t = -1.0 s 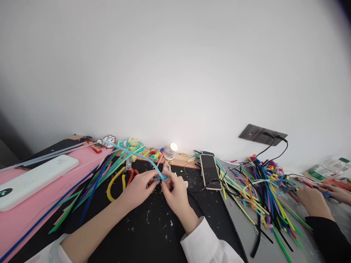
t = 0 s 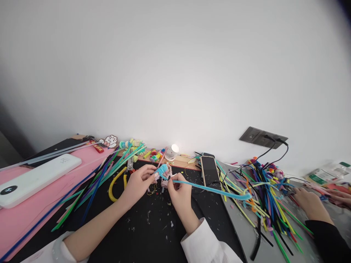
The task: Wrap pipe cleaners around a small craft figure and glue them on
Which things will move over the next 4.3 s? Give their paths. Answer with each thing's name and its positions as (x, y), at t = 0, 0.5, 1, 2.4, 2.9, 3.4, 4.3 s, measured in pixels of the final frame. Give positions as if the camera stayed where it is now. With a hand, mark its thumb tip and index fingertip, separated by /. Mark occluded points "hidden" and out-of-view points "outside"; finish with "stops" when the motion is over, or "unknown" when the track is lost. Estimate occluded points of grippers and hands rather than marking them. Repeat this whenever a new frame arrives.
left hand: (159, 173)/(157, 170) (156, 173)/(156, 169) (156, 176)/(156, 172) (157, 180)/(158, 175) (158, 177)/(160, 176) (161, 180)/(160, 178) (161, 177)/(159, 177)
right hand: (170, 179)/(171, 187) (170, 178)/(171, 187) (171, 177)/(170, 187) (167, 179)/(169, 166) (167, 177)/(168, 165) (170, 176)/(173, 177) (167, 177)/(167, 184)

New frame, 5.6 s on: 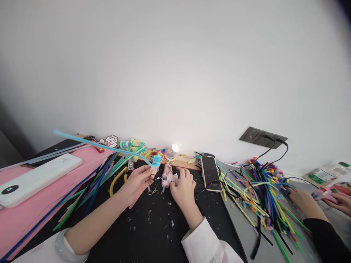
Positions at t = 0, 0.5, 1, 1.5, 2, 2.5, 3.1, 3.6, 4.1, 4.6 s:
pink hot glue gun: (168, 177) (168, 177) (169, 177) (169, 178) (173, 172) (171, 175) stops
left hand: (156, 169)/(152, 170) (157, 170)/(155, 169) (157, 171)/(155, 170) (156, 171)/(152, 171) (152, 169)/(151, 168) (151, 168)/(148, 167) (151, 168)/(148, 167) (150, 167)/(147, 166) (149, 165)/(145, 165) (152, 165)/(147, 165)
right hand: (176, 183)/(176, 169) (174, 184)/(174, 172) (172, 185)/(173, 174) (173, 186)/(173, 175) (175, 178)/(172, 176) (167, 179)/(164, 174) (167, 179)/(164, 174) (167, 180)/(164, 175) (168, 180)/(167, 178) (174, 183)/(176, 170)

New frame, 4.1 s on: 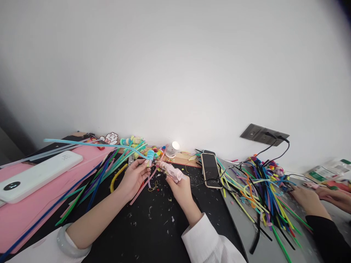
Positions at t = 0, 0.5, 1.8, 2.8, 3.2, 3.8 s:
craft figure wrapped with light blue pipe cleaner: (150, 156) (151, 157) (162, 166) (165, 169) stops
pink hot glue gun: (171, 171) (170, 172) (168, 179) stops
left hand: (149, 163)/(145, 162) (152, 162)/(147, 162) (161, 171)/(158, 171) (160, 173)/(159, 172) stops
right hand: (168, 177)/(167, 175) (174, 180)/(176, 167) (172, 171)/(173, 181) (168, 172)/(170, 181) (168, 172)/(170, 181) (168, 174)/(169, 163)

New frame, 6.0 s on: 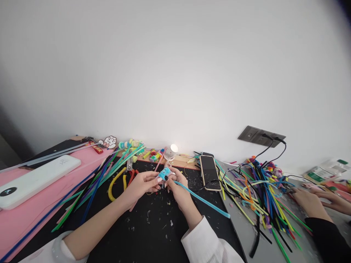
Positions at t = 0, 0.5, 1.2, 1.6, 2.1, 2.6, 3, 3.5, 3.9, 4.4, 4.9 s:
craft figure wrapped with light blue pipe cleaner: (165, 175) (164, 174) (162, 172) (160, 168) (158, 165) (153, 161) stops
pink hot glue gun: (165, 183) (165, 183) (165, 183) (165, 183) (167, 176) (166, 178) (168, 175) (169, 172) (166, 173) stops
left hand: (164, 180)/(163, 176) (162, 176)/(162, 175) (159, 176)/(158, 171) (158, 172)/(156, 168) (153, 169)/(154, 167) (148, 168)/(146, 167) (147, 166)/(145, 165) (149, 166)/(146, 166) stops
right hand: (166, 177)/(167, 169) (165, 178)/(166, 169) (164, 181)/(167, 169) (164, 182)/(167, 168) (173, 184)/(175, 173) (173, 187)/(173, 174) (172, 183)/(172, 179) (167, 179)/(164, 173) (165, 181)/(163, 180) stops

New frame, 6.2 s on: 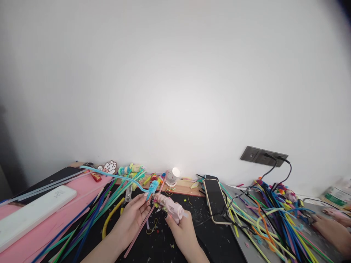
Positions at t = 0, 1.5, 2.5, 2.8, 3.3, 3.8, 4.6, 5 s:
craft figure wrapped with light blue pipe cleaner: (152, 188) (160, 197) (164, 201) stops
pink hot glue gun: (170, 206) (173, 211) (171, 225) stops
left hand: (148, 196)/(146, 195) (156, 202)/(155, 200) (158, 208)/(159, 205) (159, 209)/(161, 208) (160, 210)/(160, 208) (161, 210)/(160, 211) (164, 209)/(163, 211) (165, 209)/(165, 211)
right hand: (166, 213)/(162, 210) (169, 218)/(171, 201) (169, 208)/(170, 220) (169, 209)/(169, 220) (170, 209)/(167, 199) (172, 209)/(169, 197) (171, 210)/(170, 195) (169, 209)/(173, 196)

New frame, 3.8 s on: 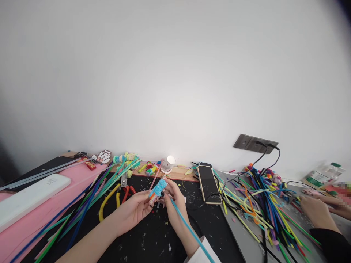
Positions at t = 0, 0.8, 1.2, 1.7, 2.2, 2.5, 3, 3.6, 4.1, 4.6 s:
left hand: (155, 193)/(154, 193) (158, 192)/(157, 194) (158, 191)/(159, 193) (158, 192)/(160, 195) stops
right hand: (166, 192)/(163, 181) (165, 193)/(164, 180) (163, 192)/(167, 181) (163, 192)/(163, 200) (163, 191)/(162, 203) (163, 191)/(158, 200) (162, 191)/(156, 201) (161, 192)/(155, 199) (160, 193)/(154, 197) (158, 195)/(154, 194)

